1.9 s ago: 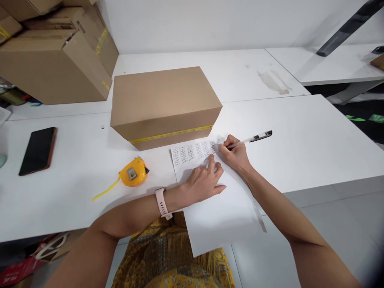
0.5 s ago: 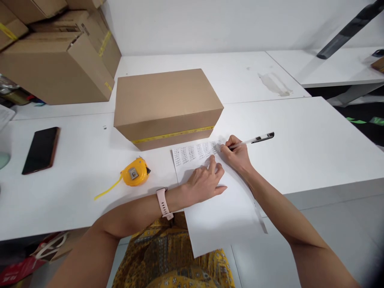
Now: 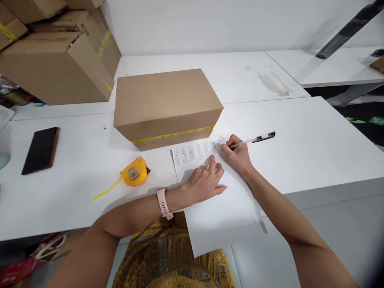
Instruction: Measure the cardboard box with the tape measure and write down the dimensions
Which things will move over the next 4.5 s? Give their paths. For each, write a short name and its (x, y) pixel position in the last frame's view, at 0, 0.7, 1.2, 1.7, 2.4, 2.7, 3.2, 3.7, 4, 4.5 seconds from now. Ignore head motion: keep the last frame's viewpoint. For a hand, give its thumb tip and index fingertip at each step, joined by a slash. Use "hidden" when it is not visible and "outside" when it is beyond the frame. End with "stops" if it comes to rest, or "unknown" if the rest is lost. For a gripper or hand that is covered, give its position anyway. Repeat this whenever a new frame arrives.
yellow tape measure: (135, 173) (135, 173) (135, 173) (138, 170) (125, 165) (58, 102) (78, 103) (76, 103) (75, 102) (169, 197)
black and white pen: (251, 141) (250, 141) (248, 154) (257, 185) stops
left hand: (225, 187)/(218, 166) (225, 188)/(218, 166) (218, 187)/(214, 171) (145, 177)/(136, 161) (115, 177)/(124, 149) (42, 83)/(70, 91) (71, 86)/(90, 97) unknown
right hand: (222, 147)/(230, 150) (222, 147)/(230, 150) (244, 137)/(240, 135) (260, 141)/(255, 127) (194, 142)/(204, 156) (226, 70)/(226, 82) (196, 86)/(199, 96) (196, 87)/(197, 97) (197, 88)/(202, 95) (162, 63)/(167, 75)

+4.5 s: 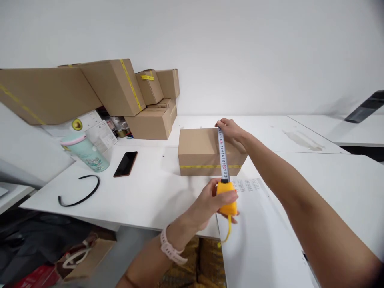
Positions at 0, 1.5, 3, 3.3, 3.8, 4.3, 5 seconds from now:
cardboard box with yellow tape stripe: (210, 151) (209, 148) (209, 137) stops
yellow tape measure: (226, 198) (170, 161) (213, 193) (211, 193) (211, 193) (210, 193) (206, 201)
left hand: (239, 195)/(228, 187) (176, 157)/(173, 154) (222, 195)/(217, 183) (220, 196)/(215, 183) (219, 196)/(215, 182) (220, 196)/(215, 182) (216, 211)/(209, 185)
right hand: (217, 124)/(218, 129) (242, 132)/(239, 129) (225, 122)/(214, 118) (224, 123)/(213, 118) (226, 122)/(214, 118) (224, 123)/(214, 118) (219, 122)/(218, 118)

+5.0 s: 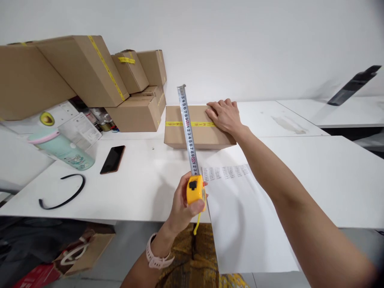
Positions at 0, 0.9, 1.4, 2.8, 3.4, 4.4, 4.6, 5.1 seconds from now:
cardboard box with yellow tape stripe: (200, 127) (198, 140) stops
yellow tape measure: (196, 192) (218, 257) (212, 214) (182, 184) stops
black and white pen: (284, 201) (284, 201) (284, 201) (280, 169) (277, 164) stops
left hand: (206, 201)/(199, 176) outside/(220, 232) (217, 228)/(208, 187) (265, 209)/(254, 189) (266, 209)/(254, 183) stops
right hand: (208, 109)/(207, 106) (278, 153)/(265, 151) (262, 185)/(260, 189) (250, 165)/(254, 170) (251, 168)/(258, 172) stops

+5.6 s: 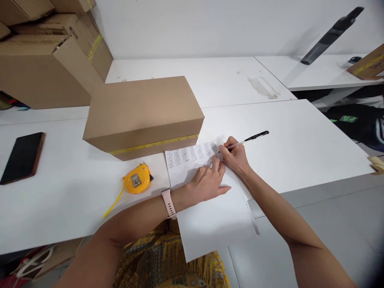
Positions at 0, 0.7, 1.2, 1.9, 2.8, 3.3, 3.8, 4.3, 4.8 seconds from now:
black and white pen: (245, 141) (245, 141) (247, 141) (246, 141) (247, 141) (247, 140) (247, 140) (247, 140) (262, 146)
right hand: (220, 147)/(227, 151) (220, 147)/(227, 151) (221, 147)/(227, 150) (221, 146)/(227, 150) (222, 146)/(228, 150) (223, 146)/(228, 150) (223, 146)/(229, 149) (223, 146)/(229, 149) (231, 138)/(235, 141)

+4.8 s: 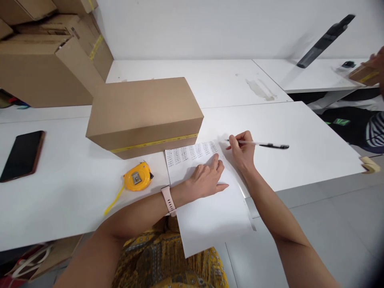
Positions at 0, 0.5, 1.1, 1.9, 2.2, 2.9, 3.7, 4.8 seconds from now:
yellow tape measure: (137, 178) (143, 173) (146, 232) (62, 111) (72, 108) (76, 109) (71, 109) (165, 164)
black and white pen: (258, 144) (223, 174) stops
left hand: (227, 185)/(220, 162) (148, 181)/(143, 170) (134, 266)/(141, 235) (24, 97)/(51, 104) (40, 92)/(69, 104) (39, 91)/(74, 103) (35, 91)/(73, 102) (154, 166)/(165, 158)
right hand: (229, 138)/(233, 141) (244, 141)/(238, 128) (155, 245)/(151, 234) (195, 92)/(202, 98) (184, 91)/(184, 100) (185, 95)/(186, 104) (184, 96)/(189, 105) (140, 78)/(151, 85)

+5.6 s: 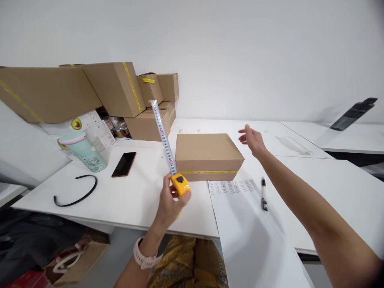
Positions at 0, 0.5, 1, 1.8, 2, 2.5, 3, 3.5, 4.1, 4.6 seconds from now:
cardboard box with yellow tape stripe: (208, 156) (205, 149) (205, 139) (205, 135) (204, 136) (203, 136) (203, 136) (201, 150) (205, 151) (205, 151)
yellow tape measure: (181, 185) (170, 158) (174, 146) (215, 184) (214, 183) (218, 184) (219, 184) (213, 240) outside (186, 217)
left hand: (191, 191)/(178, 176) (174, 154)/(169, 152) (182, 144)/(173, 140) (222, 184)/(216, 178) (221, 182)/(214, 178) (228, 187)/(219, 178) (230, 189)/(219, 178) (224, 264)/(212, 223) outside/(226, 260) (194, 231)/(183, 200)
right hand: (244, 123)/(238, 133) (227, 125)/(228, 132) (225, 117)/(226, 126) (213, 112)/(218, 125) (210, 114)/(218, 124) (208, 114)/(217, 122) (210, 113)/(217, 122) (224, 134)/(222, 138) (290, 210)/(284, 207) (270, 189)/(275, 193)

